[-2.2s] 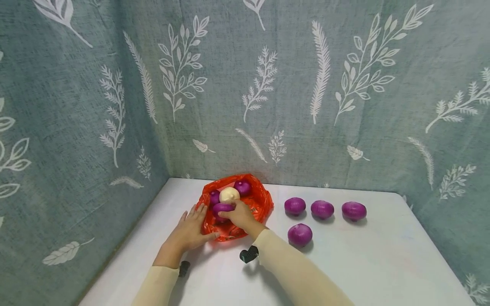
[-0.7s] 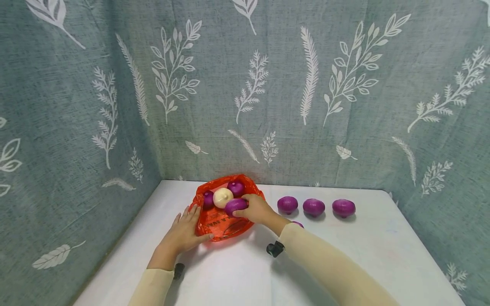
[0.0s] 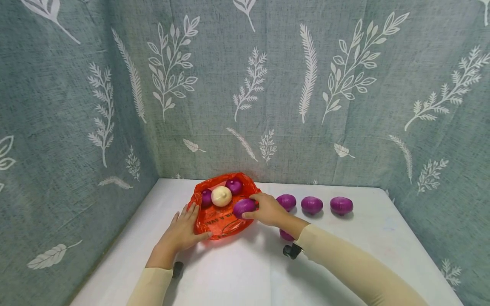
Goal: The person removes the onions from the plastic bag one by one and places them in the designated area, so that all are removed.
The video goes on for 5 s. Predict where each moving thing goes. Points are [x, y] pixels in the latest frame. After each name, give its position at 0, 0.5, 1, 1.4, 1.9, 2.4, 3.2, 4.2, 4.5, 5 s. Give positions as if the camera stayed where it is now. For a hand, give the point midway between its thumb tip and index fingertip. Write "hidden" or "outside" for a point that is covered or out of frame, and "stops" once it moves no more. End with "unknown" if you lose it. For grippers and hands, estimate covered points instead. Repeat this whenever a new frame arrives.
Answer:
purple onion: [245, 208] [255, 208] [263, 207] [272, 208] [282, 207] [295, 208] [310, 214] [319, 227] stops
right hand: [240, 205] [249, 205] [258, 205] [266, 205] [276, 205] [290, 206] [306, 211] [314, 224] [315, 226] [315, 229]

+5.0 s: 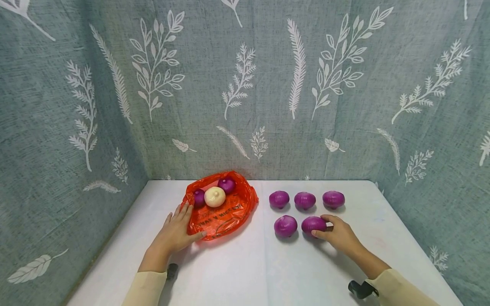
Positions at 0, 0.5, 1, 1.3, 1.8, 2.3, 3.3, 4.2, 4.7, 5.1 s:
right hand: [309, 224] [309, 225] [309, 224] [309, 225] [310, 224] [311, 213] [290, 195] [267, 192] [252, 196] [243, 196]

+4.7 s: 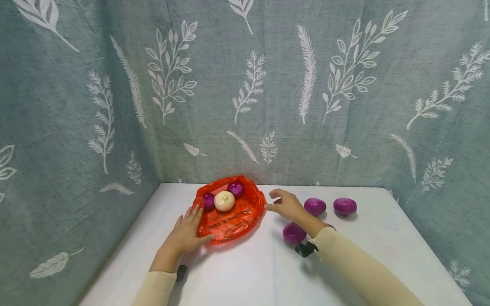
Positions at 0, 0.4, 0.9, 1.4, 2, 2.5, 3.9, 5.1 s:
pale white and purple onion: [224, 201] [224, 201] [224, 201] [224, 201] [223, 201] [224, 202] [231, 200] [239, 202]
right hand: [261, 201] [251, 200] [240, 199] [228, 199] [219, 199] [218, 200] [227, 195] [230, 196]

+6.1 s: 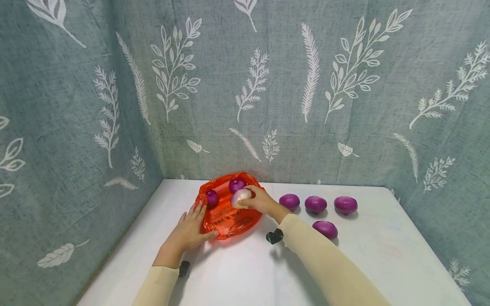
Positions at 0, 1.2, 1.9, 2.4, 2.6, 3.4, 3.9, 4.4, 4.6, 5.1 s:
pale white and purple onion: [242, 199] [254, 198] [267, 196] [277, 199] [281, 199] [299, 200] [317, 200] [330, 204] [336, 207] [348, 215]
right hand: [235, 195] [249, 195] [263, 194] [272, 196] [276, 196] [296, 199] [313, 198] [326, 203] [331, 205] [344, 213]

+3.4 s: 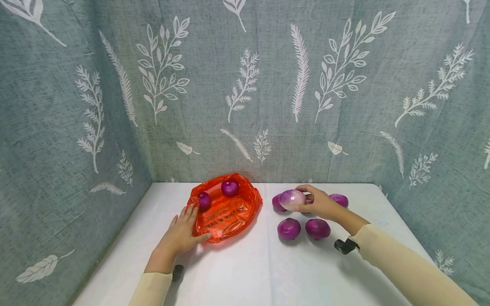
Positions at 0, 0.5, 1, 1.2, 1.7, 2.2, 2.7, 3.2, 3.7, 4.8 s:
pale white and purple onion: [292, 200] [310, 199] [323, 202] [328, 205] [340, 212] [347, 218] [351, 225] [352, 228] stops
right hand: [289, 199] [306, 197] [318, 201] [323, 203] [336, 210] [343, 216] [346, 223] [347, 226] stops

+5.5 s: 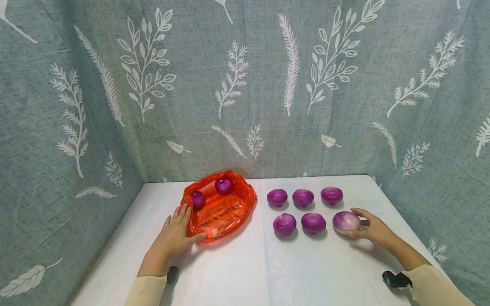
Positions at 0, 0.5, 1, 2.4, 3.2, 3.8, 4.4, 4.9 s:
right hand: [342, 221] [344, 212] [337, 203] [283, 191] [250, 185] [232, 185] [218, 187] [213, 186]

